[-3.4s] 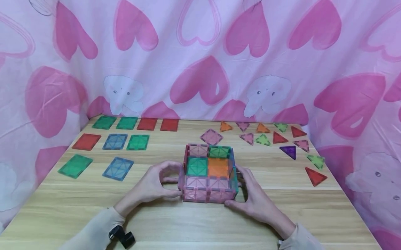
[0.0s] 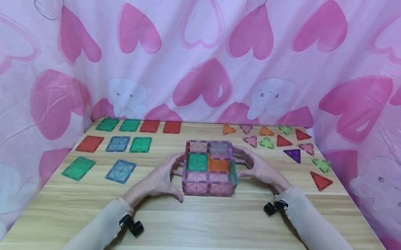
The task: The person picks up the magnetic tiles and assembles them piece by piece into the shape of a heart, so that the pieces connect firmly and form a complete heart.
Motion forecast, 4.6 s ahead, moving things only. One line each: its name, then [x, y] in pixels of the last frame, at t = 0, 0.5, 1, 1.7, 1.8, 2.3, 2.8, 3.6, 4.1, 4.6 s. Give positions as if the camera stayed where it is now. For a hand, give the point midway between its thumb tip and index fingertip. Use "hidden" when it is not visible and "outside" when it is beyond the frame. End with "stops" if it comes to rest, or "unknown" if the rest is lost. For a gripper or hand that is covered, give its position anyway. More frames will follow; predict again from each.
red square tile: [172, 127] [172, 127] [177, 131] [184, 134] [191, 142] [199, 147] stops
green square tile: [140, 144] [140, 144] [140, 144] [140, 144] [140, 144] [140, 144] [141, 145] [141, 145] [159, 136] [219, 166]
left hand: [185, 174] [176, 136] [178, 135] [183, 134] [190, 140] [199, 147] [170, 128] [140, 144] [160, 137] [220, 169]

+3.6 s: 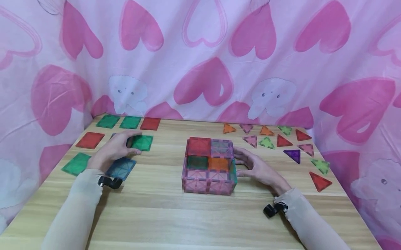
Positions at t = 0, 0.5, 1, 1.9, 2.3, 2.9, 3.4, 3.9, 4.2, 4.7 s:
green square tile: [142, 143] [160, 134] [219, 165] [223, 169] stops
blue square tile: [122, 169] [122, 169] [122, 169] [122, 169] [122, 169] [121, 169] [138, 169] [198, 168] stops
left hand: [140, 142] [161, 135] [220, 168] [224, 162] [179, 142] [129, 169] [141, 169] [198, 172] [198, 168] [192, 169]

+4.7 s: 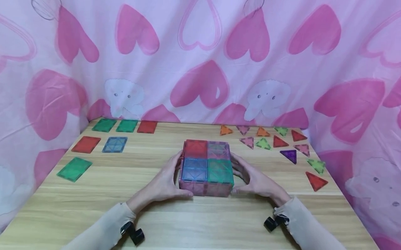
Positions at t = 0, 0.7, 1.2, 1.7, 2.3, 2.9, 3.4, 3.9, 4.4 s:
box built of magnetic tiles: [206, 169] [170, 154] [166, 151] stops
pink square tile: [218, 150] [183, 136] [180, 134] stops
red square tile: [195, 149] [161, 136] [158, 134] stops
green square tile: [220, 171] [182, 154] [178, 151] stops
blue square tile: [194, 169] [157, 154] [153, 151] stops
orange triangle tile: [226, 131] [226, 131] [226, 131] [222, 138] [224, 161] [218, 177] [218, 179] [218, 180] [213, 178]
pink triangle tile: [248, 142] [248, 142] [248, 142] [248, 142] [248, 142] [248, 142] [247, 146] [245, 150] [247, 154]
left hand: [189, 171] [159, 157] [155, 155] [155, 155] [152, 150] [150, 146] [220, 180] [222, 183] [221, 178]
right hand: [232, 171] [192, 158] [216, 140] [219, 147] [222, 171] [238, 162] [253, 153] [250, 155] [247, 154]

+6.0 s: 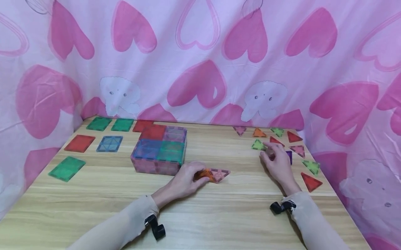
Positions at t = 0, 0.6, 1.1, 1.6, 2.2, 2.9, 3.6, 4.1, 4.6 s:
orange triangle tile: [207, 175] [205, 175] [204, 174] [207, 175] [230, 164] [203, 139] stops
pink triangle tile: [219, 174] [218, 174] [217, 174] [218, 176] [242, 168] [211, 141] stops
light green triangle tile: [258, 145] [258, 158] [239, 171] [230, 178] [252, 174] [219, 148] [216, 149] stops
right hand: [264, 149] [257, 161] [234, 174] [225, 183] [247, 176] [216, 150] [219, 150] [257, 148] [286, 156]

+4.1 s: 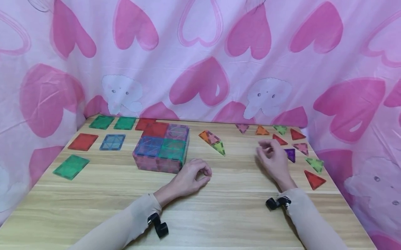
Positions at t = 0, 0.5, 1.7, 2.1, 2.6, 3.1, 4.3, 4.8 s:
purple triangle tile: [290, 154] [288, 154] [221, 179] [222, 180] [218, 181] [214, 179] [213, 176] [212, 174]
red triangle tile: [314, 180] [314, 180] [314, 180] [313, 180] [312, 181] [313, 180] [236, 170] [225, 173]
left hand: [211, 178] [211, 178] [215, 181] [218, 184] [215, 184] [217, 178] [214, 179] [212, 177]
right hand: [260, 146] [290, 154] [237, 177] [296, 167] [319, 172] [314, 180] [233, 172] [223, 174]

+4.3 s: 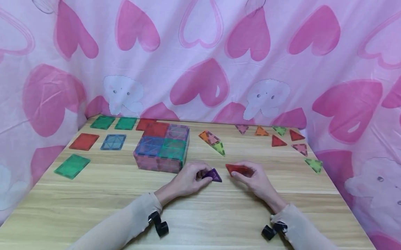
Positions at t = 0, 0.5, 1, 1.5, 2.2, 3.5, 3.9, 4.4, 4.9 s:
purple triangle tile: [213, 176] [212, 174] [212, 174] [212, 173] [212, 173] [212, 174] [212, 176] [232, 168] [248, 152]
red triangle tile: [236, 169] [224, 172] [224, 173] [224, 173] [223, 173] [223, 173] [225, 175] [244, 166] [257, 155]
light green triangle tile: [315, 165] [315, 165] [315, 165] [319, 163] [317, 163] [235, 176] [235, 177] [253, 170] [263, 165]
right hand: [233, 172] [222, 174] [274, 154] [316, 155] [316, 162] [235, 178] [234, 180] [254, 172] [265, 165]

